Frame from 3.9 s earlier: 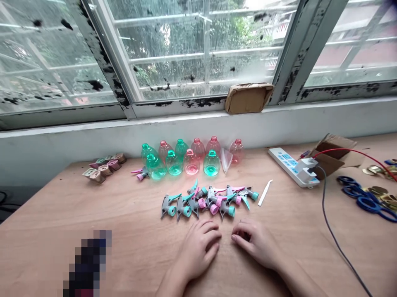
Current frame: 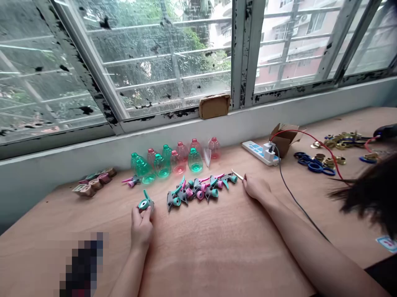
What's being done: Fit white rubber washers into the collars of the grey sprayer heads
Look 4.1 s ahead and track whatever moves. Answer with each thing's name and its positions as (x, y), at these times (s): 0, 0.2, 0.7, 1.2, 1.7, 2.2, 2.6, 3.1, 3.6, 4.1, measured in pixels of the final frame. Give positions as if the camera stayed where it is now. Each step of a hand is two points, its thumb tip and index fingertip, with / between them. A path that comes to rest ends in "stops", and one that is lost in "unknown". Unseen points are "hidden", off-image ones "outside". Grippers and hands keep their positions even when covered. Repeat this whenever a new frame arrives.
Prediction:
metal tweezers: (239, 177) (241, 175) (238, 175) (240, 176) (241, 175) (240, 156) (216, 175) (209, 206) stops
grey sprayer head with teal collar: hidden (149, 203) (148, 207) (144, 204) (150, 199) (170, 198) (188, 197) (197, 207) (200, 208) (201, 208)
white rubber washer: hidden (147, 201) (145, 202) (142, 201) (148, 198) (170, 199) (190, 201) (198, 208) stops
right hand: (244, 178)/(245, 180) (245, 178)/(246, 180) (244, 179)/(246, 181) (245, 180)/(246, 181) (245, 176)/(247, 178) (242, 165)/(239, 160) (219, 183)/(214, 182) (211, 206)/(207, 206) (213, 202)/(211, 205) (213, 205)/(211, 206)

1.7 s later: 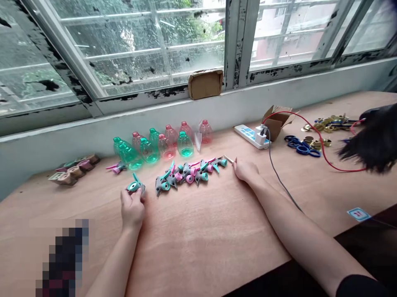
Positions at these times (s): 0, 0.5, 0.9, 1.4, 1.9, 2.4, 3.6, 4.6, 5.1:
metal tweezers: (230, 161) (230, 142) (204, 162) (196, 193) (196, 190) (196, 192) (204, 200) (200, 192) (200, 196)
grey sprayer head with teal collar: (136, 188) (155, 188) (173, 188) (184, 195) (186, 196) (187, 196) (191, 205) (189, 201) (191, 199)
white rubber washer: (132, 186) (153, 188) (175, 190) (185, 196) (187, 197) (187, 198) (194, 207) (190, 202) (193, 201)
right hand: (234, 163)/(236, 164) (231, 151)/(229, 146) (207, 169)/(203, 169) (199, 192)/(195, 192) (201, 189)/(198, 191) (201, 191)/(198, 192) (207, 199)/(210, 202) (202, 193)/(198, 194) (205, 196)/(208, 201)

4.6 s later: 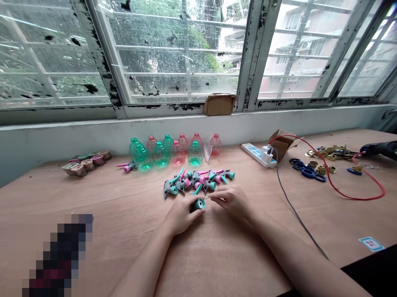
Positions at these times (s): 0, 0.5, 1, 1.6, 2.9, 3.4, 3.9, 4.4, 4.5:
metal tweezers: (210, 197) (209, 201) (209, 200) (209, 199) (214, 193) (273, 195) (231, 166) (212, 185) (212, 185)
grey sprayer head with teal collar: (198, 204) (199, 204) (201, 210) (198, 203) (198, 202) (196, 201) (191, 196) (133, 191) (133, 190)
white rubber washer: (201, 204) (203, 205) (202, 204) (202, 203) (206, 194) (264, 199) stops
left hand: (202, 210)/(207, 200) (201, 212)/(205, 202) (204, 218)/(211, 208) (201, 209)/(204, 199) (203, 206)/(203, 196) (202, 204)/(201, 194) (193, 199)/(194, 191) (141, 196)/(140, 193) (144, 193)/(142, 189)
right hand: (212, 198)/(207, 199) (215, 201)/(217, 208) unknown

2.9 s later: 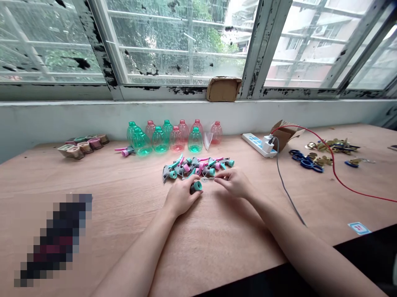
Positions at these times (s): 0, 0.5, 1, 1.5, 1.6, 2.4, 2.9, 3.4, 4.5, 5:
metal tweezers: (212, 178) (269, 183) (231, 153) (211, 171) (211, 171) (210, 173) (206, 175) (204, 185) (203, 192) (204, 188)
grey sprayer head with teal collar: (196, 186) (194, 185) (190, 179) (131, 173) (130, 172) (125, 179) stops
grey sprayer head with teal collar: (169, 173) (169, 173) (169, 173) (169, 173) (169, 173) (171, 173) (196, 191) stops
white rubber washer: (204, 179) (261, 186) stops
white rubber washer: hidden hidden hidden hidden hidden (173, 174) (198, 190) stops
left hand: (201, 191)/(202, 181) (200, 189)/(199, 180) (191, 184)/(192, 175) (139, 179)/(138, 176) (142, 176)/(140, 172) (175, 177)/(178, 169) (201, 198)/(203, 188) (201, 196)/(201, 189) (198, 197)/(200, 193) (198, 195)/(201, 189)
right hand: (217, 179)/(215, 183) (273, 184)/(277, 190) (234, 159)/(230, 161) (209, 173)/(205, 172) (209, 173)/(205, 172) (208, 176)/(208, 180) (206, 178)/(213, 185) (204, 186)/(212, 193) (206, 191)/(210, 197) (205, 187)/(210, 192)

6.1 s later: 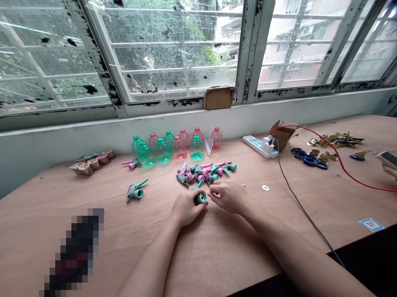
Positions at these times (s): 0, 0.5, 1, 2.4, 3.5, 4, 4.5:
left hand: (205, 202)/(207, 197) (206, 200)/(207, 194) (207, 205)/(211, 198) (206, 201)/(209, 193) (203, 201)/(208, 190) (202, 205)/(208, 197) (205, 198)/(206, 189)
right hand: (210, 193)/(216, 198) (209, 193)/(212, 197) (212, 195)/(216, 200) (207, 195)/(209, 197) (209, 195)/(213, 198) (208, 199)/(208, 200) (206, 190)/(203, 190)

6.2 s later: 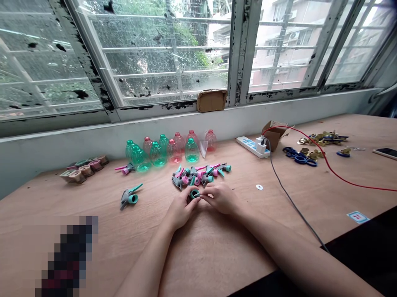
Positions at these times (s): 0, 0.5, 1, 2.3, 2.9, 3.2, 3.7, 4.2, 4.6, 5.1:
metal tweezers: (202, 195) (205, 192) (205, 193) (216, 197) (249, 185) (217, 177) (205, 192) (206, 187) stops
grey sprayer head with teal collar: (194, 195) (195, 194) (194, 194) (135, 175) (142, 189) stops
white rubber washer: (196, 194) (197, 194) (196, 195) (214, 201) (240, 192) (253, 188) stops
left hand: (199, 198)/(200, 191) (200, 198)/(200, 189) (201, 199)/(200, 190) (149, 185)/(149, 172) (152, 194)/(150, 186) (161, 191)/(163, 178) (182, 191)/(185, 178) (179, 192)/(184, 183) (177, 187)/(178, 178) (184, 189)/(183, 181)
right hand: (201, 196)/(202, 200) (202, 194)/(200, 193) (205, 194)/(205, 196) (215, 205)/(213, 202) (249, 186)/(248, 188) (214, 181)/(215, 184) (204, 197)/(204, 197) (206, 192)/(201, 185) (206, 193)/(202, 189) (207, 193)/(203, 189)

